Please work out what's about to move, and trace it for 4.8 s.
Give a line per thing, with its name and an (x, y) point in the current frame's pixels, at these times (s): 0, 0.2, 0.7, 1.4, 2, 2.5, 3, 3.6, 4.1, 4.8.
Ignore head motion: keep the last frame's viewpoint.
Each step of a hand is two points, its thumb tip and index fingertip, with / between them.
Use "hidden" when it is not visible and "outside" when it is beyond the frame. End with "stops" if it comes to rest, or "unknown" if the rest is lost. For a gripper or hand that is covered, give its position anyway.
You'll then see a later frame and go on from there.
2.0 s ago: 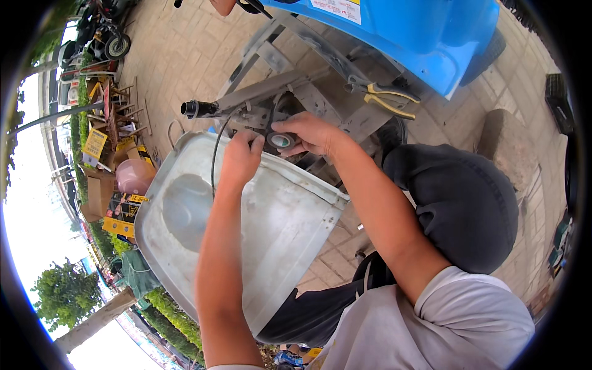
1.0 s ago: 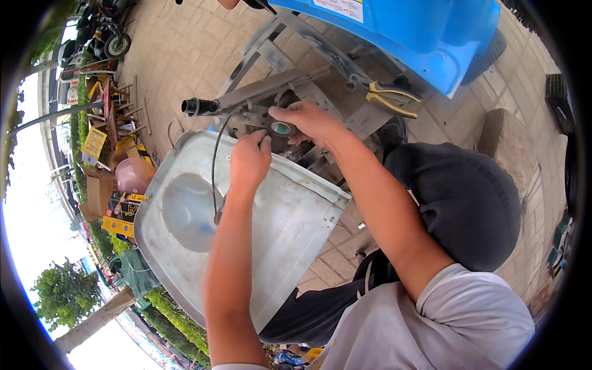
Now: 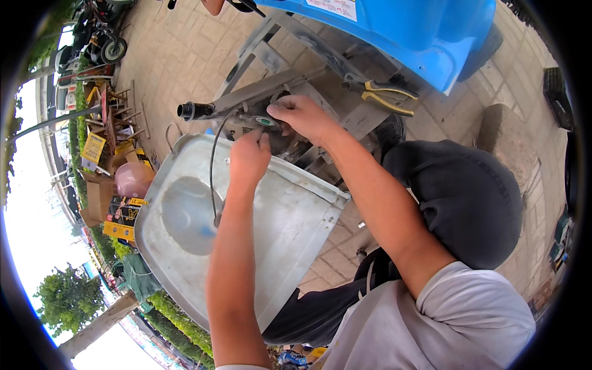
roll of black electrical tape: (265, 121) (259, 123) (257, 127) (256, 132) (256, 148) (256, 164) (65, 154) (507, 146) hidden hidden
pair of black cables: (220, 129) (219, 132) (219, 132) (217, 135) (220, 133) (223, 137) (232, 121) (221, 134) (220, 145) (216, 156)
left hand: (270, 135)/(264, 139) (283, 131)/(272, 145) (261, 122)/(269, 135) (281, 137)/(276, 147) (258, 125)/(265, 133) (262, 129)/(272, 131) (288, 107)/(282, 117) (274, 120)/(265, 128) (233, 141)/(227, 144) (247, 127)/(230, 118)
right hand: (270, 111)/(271, 119) (272, 112)/(268, 115) (272, 131)/(269, 133) (262, 123)/(268, 123) (271, 136)/(278, 133) (253, 180)/(258, 158) (95, 243)/(40, 108) (506, 141)/(515, 141) (310, 342)/(299, 330) (264, 105)/(258, 101)

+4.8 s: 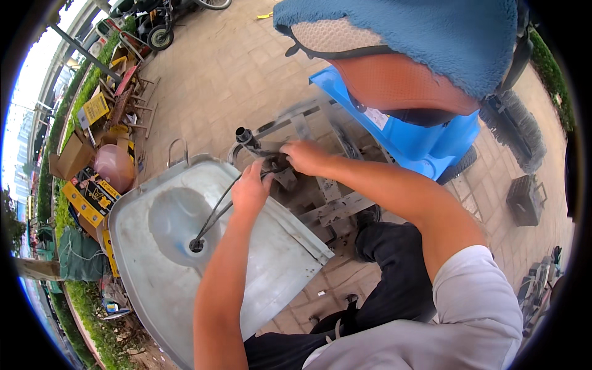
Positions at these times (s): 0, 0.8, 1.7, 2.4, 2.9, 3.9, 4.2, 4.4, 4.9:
pair of black cables: (233, 185) (237, 181) (227, 192) (225, 198) (272, 158) (260, 156) (252, 165) (242, 181) (253, 157)
left hand: (271, 174)/(261, 161) (275, 181)/(269, 167) (262, 165)/(253, 162) (261, 171)/(254, 160) (263, 167)/(265, 148) (259, 164)/(250, 160) (252, 163)/(247, 177) (256, 164)/(252, 175) (255, 164)/(249, 166)
right hand: (291, 164)/(287, 159) (290, 174)/(288, 170) (281, 169)/(287, 162) (284, 165)/(281, 146) (282, 164)/(282, 150) (280, 165)/(281, 147) (269, 163)/(273, 150) stops

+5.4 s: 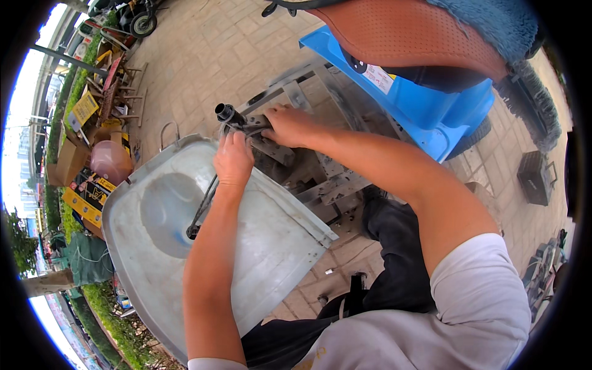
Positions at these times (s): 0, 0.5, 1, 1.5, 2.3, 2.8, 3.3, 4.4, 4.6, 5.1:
pair of black cables: (214, 186) (212, 187) (212, 186) (214, 184) (220, 175) (219, 179) (213, 185) stops
silver metal collar nut: hidden hidden hidden hidden hidden hidden (322, 273) hidden hidden (312, 205)
left hand: (249, 140)/(242, 139) (250, 140)/(240, 139) (250, 139)/(240, 138) (250, 141)/(240, 139) (262, 132)/(230, 127) (254, 140)/(231, 138) (132, 207)/(153, 189) (300, 349)/(289, 333) (303, 346)/(293, 329) (324, 338)/(312, 327)
right hand: (267, 134)/(273, 116) (262, 141)/(268, 117) (264, 135)/(268, 121) (262, 134)/(268, 116) (274, 137)/(274, 118) (276, 138)/(283, 119) (294, 194)/(304, 177) (322, 244)/(319, 234) (328, 254)/(326, 246) (324, 217)/(316, 197)

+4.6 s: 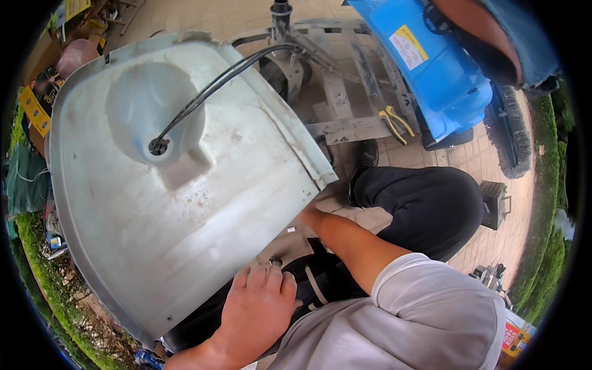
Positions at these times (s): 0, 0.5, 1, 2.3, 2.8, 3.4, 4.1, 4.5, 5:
silver metal collar nut: hidden (331, 129) (346, 87) outside (274, 1) (274, 2) outside (271, 3) (272, 8)
left hand: (294, 305)/(286, 282) (318, 295)/(305, 279) (321, 294)/(309, 278) (308, 294)/(298, 278) (308, 292)/(294, 275) (314, 290)/(301, 270) (308, 277)/(293, 262) (307, 273)/(291, 260) (305, 273)/(294, 256)
right hand: (290, 212)/(287, 204) (331, 151)/(324, 130) (330, 96)/(343, 84) (279, 8)/outside (287, 14)/outside (284, 16)/outside (286, 16)/outside (268, 17)/(272, 7) (278, 22)/(264, 10)

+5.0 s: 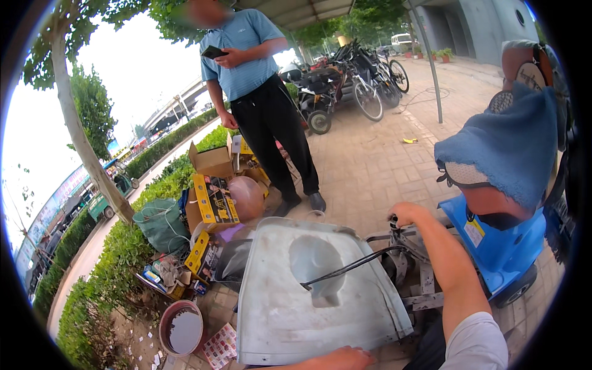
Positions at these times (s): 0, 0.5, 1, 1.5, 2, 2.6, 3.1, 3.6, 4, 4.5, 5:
right hand: (396, 228)/(389, 219) (387, 226)/(398, 219) (392, 229)/(393, 216) (393, 228)/(395, 214) (391, 225)/(391, 209) (383, 210)/(396, 212) (385, 202)/(398, 207) (383, 203)/(398, 209) (386, 203)/(399, 210) stops

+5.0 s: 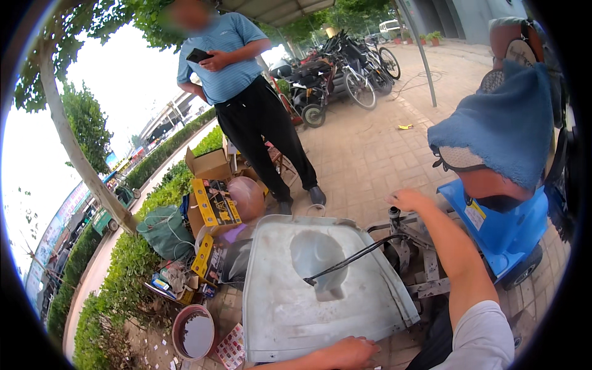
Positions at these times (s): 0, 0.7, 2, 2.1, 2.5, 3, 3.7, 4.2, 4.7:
right hand: (386, 197)/(398, 202) (387, 198)/(398, 202) (392, 220)/(397, 207) (392, 219)/(398, 205) (392, 220)/(394, 210) (393, 207)/(397, 204) (394, 219)/(392, 205) (389, 216)/(397, 206) (388, 220)/(386, 208)

